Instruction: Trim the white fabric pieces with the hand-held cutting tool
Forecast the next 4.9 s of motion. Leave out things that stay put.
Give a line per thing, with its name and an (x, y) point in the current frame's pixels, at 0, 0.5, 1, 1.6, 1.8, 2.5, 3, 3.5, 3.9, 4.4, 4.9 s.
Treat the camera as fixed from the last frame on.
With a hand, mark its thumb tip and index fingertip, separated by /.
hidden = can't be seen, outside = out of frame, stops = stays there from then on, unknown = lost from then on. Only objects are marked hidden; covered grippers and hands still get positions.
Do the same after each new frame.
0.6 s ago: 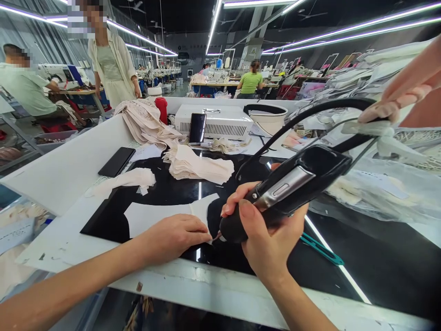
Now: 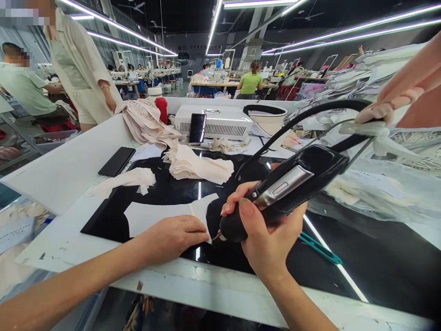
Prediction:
black hand-held cutting tool: (285, 188) (287, 186) (277, 187) (279, 193) (289, 200) (299, 170) (296, 168) (298, 171) (297, 174) (305, 178) (282, 173)
white fabric piece: (172, 215) (172, 215) (172, 215) (174, 217) (174, 224) (169, 232) (168, 231) (168, 231) (168, 232) (173, 233) (174, 233)
left hand: (199, 237)/(210, 241) (200, 239)/(210, 241) (201, 240)/(211, 242) (198, 238)/(210, 242) (193, 250)/(208, 260) (220, 228)/(226, 224) (218, 230)/(220, 225) (218, 229)/(221, 225) (218, 230)/(220, 228) (211, 232)/(215, 233) (212, 232)/(216, 232)
right hand: (240, 195)/(267, 189) (240, 189)/(266, 185) (233, 191)/(260, 188) (230, 196)/(260, 190) (243, 201)/(274, 189) (259, 168)/(290, 161) (257, 169)/(287, 163) (257, 171)/(286, 166) (255, 176)/(284, 169) (263, 177)/(290, 177) (243, 172)/(268, 172)

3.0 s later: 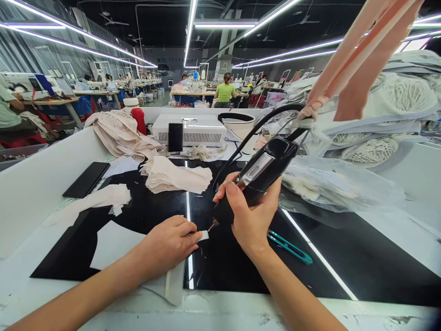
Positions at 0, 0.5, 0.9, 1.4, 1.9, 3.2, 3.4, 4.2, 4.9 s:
black hand-held cutting tool: (256, 177) (258, 179) (257, 183) (263, 186) (244, 183) (262, 184) (253, 189) (265, 195) (277, 213)
white fabric piece: (145, 253) (144, 254) (144, 255) (149, 255) (151, 254) (150, 254) (150, 255) (150, 254) (154, 248)
left hand: (198, 243)/(200, 237) (197, 243)/(201, 236) (197, 244)/(200, 240) (189, 247)/(194, 247) (190, 248)/(196, 246) (189, 248)/(195, 246) (190, 248)/(196, 246) (177, 244)/(191, 236) (164, 257)/(182, 261)
right hand: (223, 179)/(249, 171) (224, 182)/(248, 175) (222, 187)/(247, 178) (227, 188)/(252, 186) (210, 184)/(234, 182) (224, 187)/(248, 182) (215, 192)/(240, 181) (224, 195)/(249, 192) (225, 214)/(260, 210)

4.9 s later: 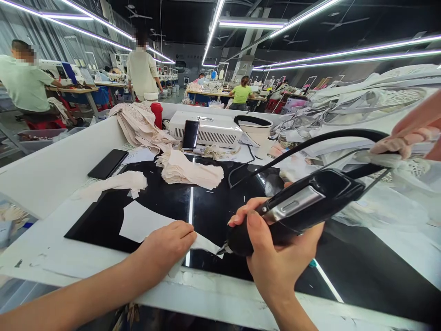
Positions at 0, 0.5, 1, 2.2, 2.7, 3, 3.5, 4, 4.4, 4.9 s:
black hand-held cutting tool: (295, 209) (291, 206) (261, 188) (253, 185) (243, 182) (239, 183) (274, 193) (309, 210) (297, 211) (300, 210)
white fabric piece: (165, 232) (166, 231) (166, 230) (169, 232) (170, 230) (161, 232) (155, 232) (167, 243) stops
left hand: (174, 241)/(190, 247) (206, 281)/(204, 244) (206, 281)/(204, 244) (195, 278)/(198, 250) (196, 278)/(198, 250) (176, 250)/(191, 246) (183, 239)/(185, 233) (178, 231)/(184, 237) (204, 263)/(207, 267) (192, 254)/(207, 257)
right hand: (244, 205)/(277, 206) (242, 202)/(273, 200) (223, 190)/(251, 186) (215, 185)/(242, 180) (209, 183)/(235, 180) (208, 186)/(232, 177) (234, 194)/(260, 189) (258, 208)/(283, 199) (249, 210)/(275, 203) (248, 210)/(276, 199)

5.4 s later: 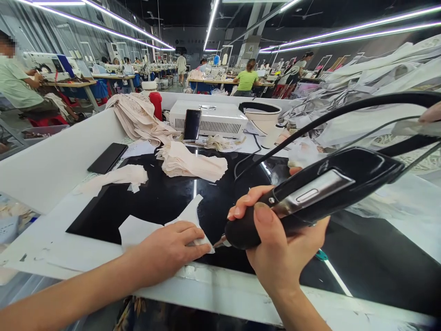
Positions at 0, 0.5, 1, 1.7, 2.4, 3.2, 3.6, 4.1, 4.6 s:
black hand-held cutting tool: (314, 195) (284, 185) (267, 177) (284, 189) (262, 177) (260, 180) (262, 179) (248, 170) (237, 165)
white fabric piece: (167, 235) (166, 234) (167, 235) (170, 243) (171, 243) (175, 252) (176, 252) (179, 253) (180, 252)
left hand: (191, 247)/(210, 249) (187, 244)/(210, 247) (187, 246)/(210, 248) (191, 257)/(199, 244) (192, 257)/(200, 244) (188, 230)/(195, 229) (181, 236)/(193, 235) stops
right hand: (252, 197)/(285, 183) (237, 188)/(265, 177) (228, 180)/(254, 177) (234, 193)/(264, 183) (222, 178)/(251, 171) (221, 182)/(250, 169) (221, 183)/(251, 169) (213, 174)/(239, 168) (206, 166)/(234, 160)

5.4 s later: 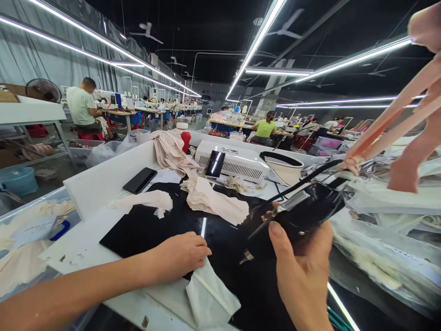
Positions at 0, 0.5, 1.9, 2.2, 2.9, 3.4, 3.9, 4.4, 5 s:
black hand-held cutting tool: (296, 221) (355, 235) stops
white fabric piece: (193, 292) (186, 287) (217, 198) (215, 198) (219, 203) stops
white fabric piece: (143, 200) (143, 200) (143, 200) (143, 200) (143, 200) (143, 200) (152, 200) (150, 194) (166, 250)
left hand: (203, 261)/(207, 260) (216, 259)/(220, 265) (201, 173)/(199, 176) (197, 170)/(195, 172) (210, 196)/(211, 191) (200, 180)/(202, 176) (162, 192)/(159, 191) (159, 179)/(157, 186) (186, 216)/(167, 237)
right hand: (271, 218)/(298, 202) (240, 234)/(227, 229) (231, 196)/(230, 193) (230, 199)/(227, 193) (235, 202)/(226, 197) (224, 213)/(214, 207) (205, 225)/(196, 225) (185, 229)/(183, 221) (182, 243)/(181, 248)

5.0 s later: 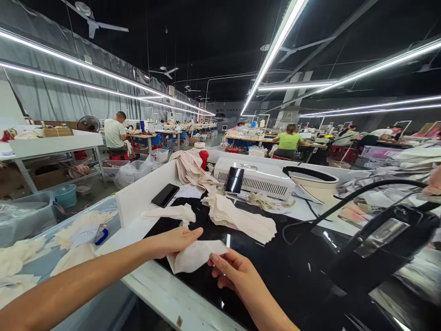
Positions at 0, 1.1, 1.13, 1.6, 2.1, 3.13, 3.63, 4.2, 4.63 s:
black hand-held cutting tool: (380, 244) (380, 244) (380, 244) (380, 244) (380, 244) (380, 244) (341, 232) (299, 224) (297, 225)
white fabric piece: (196, 254) (195, 296) (195, 296) (205, 307) (220, 280) (207, 287) (207, 301) (201, 297) (201, 295)
left hand: (210, 229)/(193, 250) (206, 255)/(197, 262) (206, 255)/(197, 261) (228, 277)/(217, 279) (206, 265)/(201, 266) (233, 290)/(236, 294) (259, 318)/(262, 328) (270, 329)/(264, 320) (269, 322)/(264, 321)
right hand: (209, 252)/(207, 260) (203, 298)/(212, 318) (204, 302)/(214, 321) (227, 319)/(209, 315) (245, 260)/(240, 258) unknown

